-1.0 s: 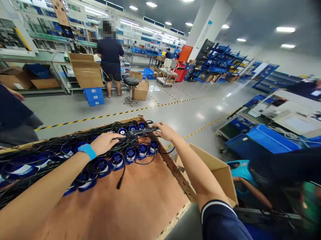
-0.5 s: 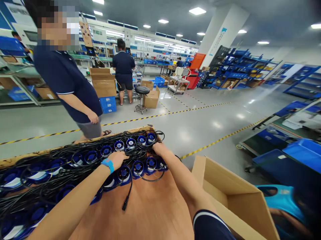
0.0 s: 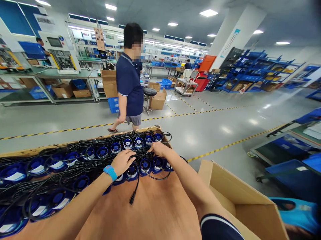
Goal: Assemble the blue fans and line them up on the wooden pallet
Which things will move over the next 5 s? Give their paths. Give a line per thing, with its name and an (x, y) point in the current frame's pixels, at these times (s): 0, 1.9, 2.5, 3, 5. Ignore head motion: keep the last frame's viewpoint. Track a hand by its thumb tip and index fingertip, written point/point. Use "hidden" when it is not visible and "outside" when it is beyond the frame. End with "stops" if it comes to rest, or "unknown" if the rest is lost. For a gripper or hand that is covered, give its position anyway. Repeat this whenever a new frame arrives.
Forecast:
left hand: (136, 158)/(137, 156) (148, 185)/(151, 176) (100, 194)/(101, 199) (58, 211)/(56, 219) outside

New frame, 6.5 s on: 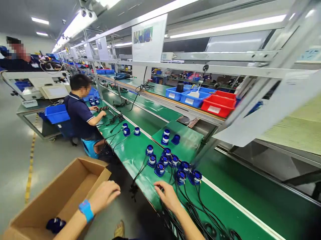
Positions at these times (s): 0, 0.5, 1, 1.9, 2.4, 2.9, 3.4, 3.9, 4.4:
blue fan with black cord: (125, 127) (125, 127) (126, 126) (129, 133) (132, 132) (131, 133) (131, 129) stops
blue fan with black cord: (127, 132) (127, 132) (127, 132) (132, 138) (133, 138) (133, 138) (133, 135) stops
blue fan with black cord: (137, 131) (137, 131) (138, 133) (139, 141) stops
blue fan with black cord: (152, 161) (152, 161) (152, 161) (152, 161) (152, 161) (153, 161) (143, 146) stops
left hand: (121, 191)/(120, 193) (110, 133)/(112, 133) (122, 127)/(129, 125) (128, 137)/(134, 136) (132, 136)/(137, 133) (132, 136)/(137, 133) (128, 136)/(130, 136) (117, 151)/(118, 154) (127, 131)/(132, 130)
right hand: (156, 187)/(154, 186) (141, 137)/(143, 131) (136, 134)/(137, 127) (138, 141)/(140, 136) (155, 162)/(155, 159) (148, 155)/(153, 154) (142, 144)/(147, 140) (128, 173)/(125, 177) (140, 146)/(142, 141)

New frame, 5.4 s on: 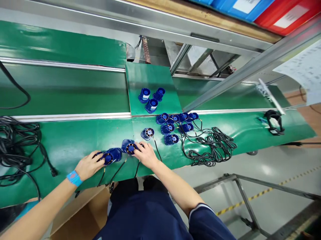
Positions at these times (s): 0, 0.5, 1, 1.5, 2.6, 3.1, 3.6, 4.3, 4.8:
blue fan with black cord: (104, 159) (207, 182) outside outside outside outside outside stops
blue fan with black cord: (114, 155) (216, 186) outside outside outside outside stops
blue fan with black cord: (128, 146) (195, 209) outside outside outside outside stops
blue fan with black cord: (137, 149) (215, 220) outside outside outside outside stops
right hand: (133, 156)/(134, 152) (212, 231)/(211, 226) outside outside outside outside (256, 165)/(252, 167) (204, 120)/(199, 119) (174, 122)/(165, 118)

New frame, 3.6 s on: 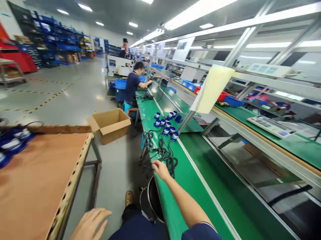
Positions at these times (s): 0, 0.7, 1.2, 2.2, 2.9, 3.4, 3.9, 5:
blue fan with black cord: (159, 122) (159, 122) (160, 122) (152, 120) (148, 119) (117, 118) hidden hidden
blue fan with black cord: (164, 122) (164, 122) (164, 122) (156, 120) (152, 119) (127, 116) hidden outside
blue fan with black cord: (169, 120) (169, 120) (169, 120) (163, 120) (162, 116) (152, 105) outside outside
blue fan with black cord: (170, 124) (170, 124) (170, 124) (168, 120) (166, 117) (158, 100) hidden outside
right hand: (154, 166)/(152, 164) (176, 128)/(175, 127) (170, 127)/(170, 120) (165, 121)/(164, 120) (163, 119)/(164, 120) (160, 112)/(158, 109) (56, 176)/(34, 186) outside

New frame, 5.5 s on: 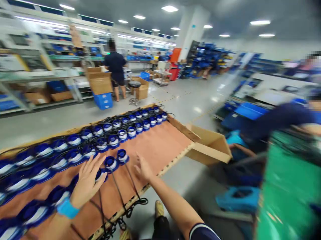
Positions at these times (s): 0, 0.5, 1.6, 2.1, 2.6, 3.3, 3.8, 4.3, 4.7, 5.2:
blue fan with black cord: outside outside outside outside (313, 230) (268, 190) (171, 158) (137, 148) (136, 154) (130, 152)
blue fan with black cord: outside outside outside outside outside (312, 210) (192, 151) (143, 142) (144, 141) (139, 145)
blue fan with black cord: outside outside outside outside outside outside (226, 140) (158, 132) (156, 135) (156, 135)
blue fan with black cord: outside outside outside outside outside outside (236, 144) (164, 134) stops
left hand: (103, 174)/(106, 157) (213, 184)/(225, 180) outside outside outside (289, 197)/(301, 203) (182, 165)/(181, 162) (144, 143)/(142, 142) (139, 153)/(137, 147) (132, 152)/(132, 143)
right hand: (135, 168)/(136, 153) outside outside outside outside outside (250, 158)/(252, 152) (162, 132)/(160, 132) (166, 132)/(158, 128) (142, 149)/(135, 139)

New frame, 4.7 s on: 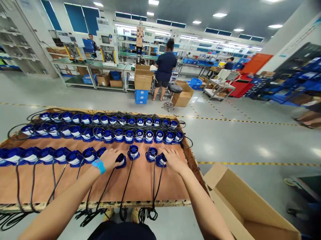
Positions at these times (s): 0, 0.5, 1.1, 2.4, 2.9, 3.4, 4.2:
blue fan with black cord: (120, 161) (116, 155) hidden (124, 155) stops
blue fan with black cord: (133, 153) (127, 154) hidden (132, 156) stops
blue fan with black cord: (151, 155) (151, 155) (148, 155) (142, 157) stops
blue fan with black cord: (161, 160) (163, 159) (162, 157) (150, 157) stops
bundle of black cords: hidden hidden hidden (14, 222) outside outside (24, 140)
left hand: (119, 162)/(122, 154) (114, 156)/(120, 147) (147, 157)/(153, 151) (4, 236)/(15, 215) outside outside outside/(6, 142)
right hand: (165, 158)/(156, 148) (128, 160)/(127, 145) (161, 160)/(163, 149) outside/(25, 231) outside outside outside/(22, 137)

